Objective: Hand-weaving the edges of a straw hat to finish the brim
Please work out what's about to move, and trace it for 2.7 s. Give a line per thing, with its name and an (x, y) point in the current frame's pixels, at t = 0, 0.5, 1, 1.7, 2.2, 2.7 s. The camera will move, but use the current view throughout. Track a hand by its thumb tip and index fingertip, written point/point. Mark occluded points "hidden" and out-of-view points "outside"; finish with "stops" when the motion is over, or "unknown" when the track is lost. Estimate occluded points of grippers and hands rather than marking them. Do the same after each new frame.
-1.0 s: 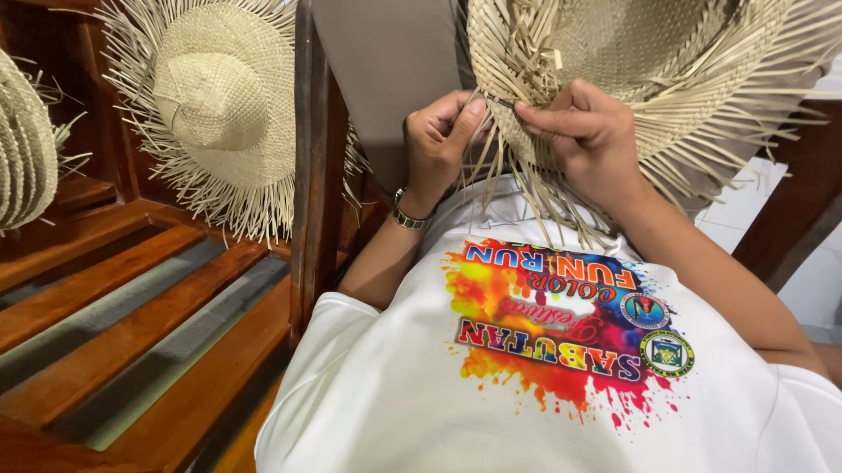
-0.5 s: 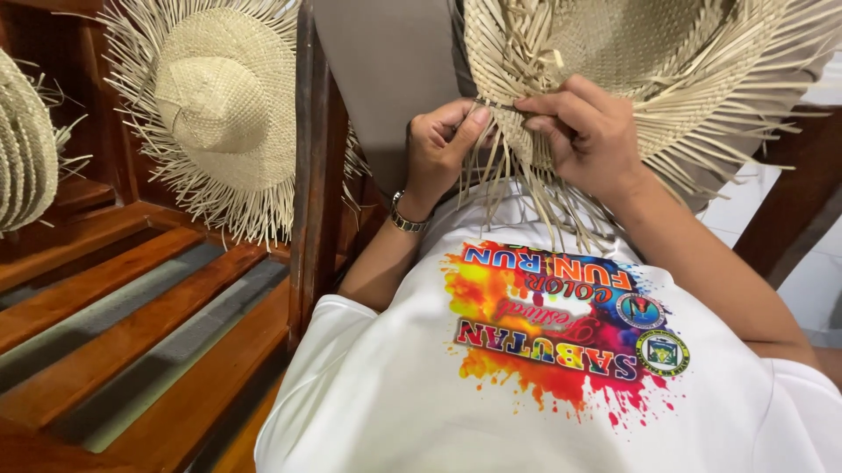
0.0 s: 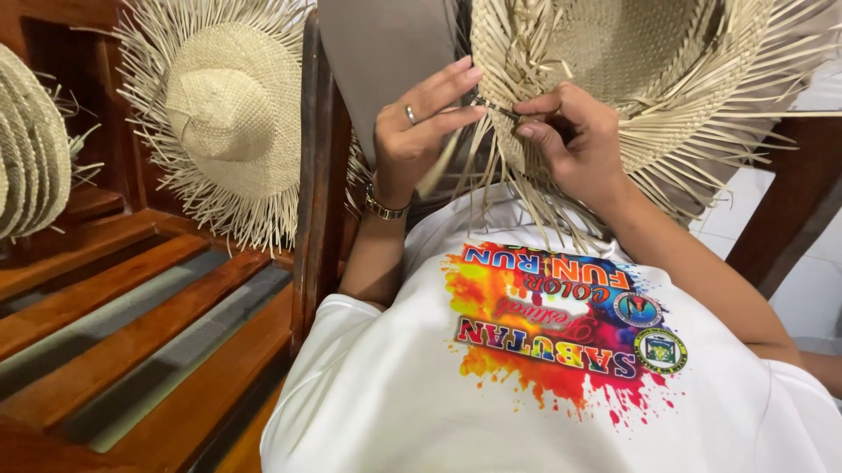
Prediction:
left hand: (456, 112)/(484, 111) (465, 106)/(466, 106) (480, 92)/(478, 85) (480, 88)/(461, 53) (487, 88)/(460, 48) (479, 93)/(464, 67)

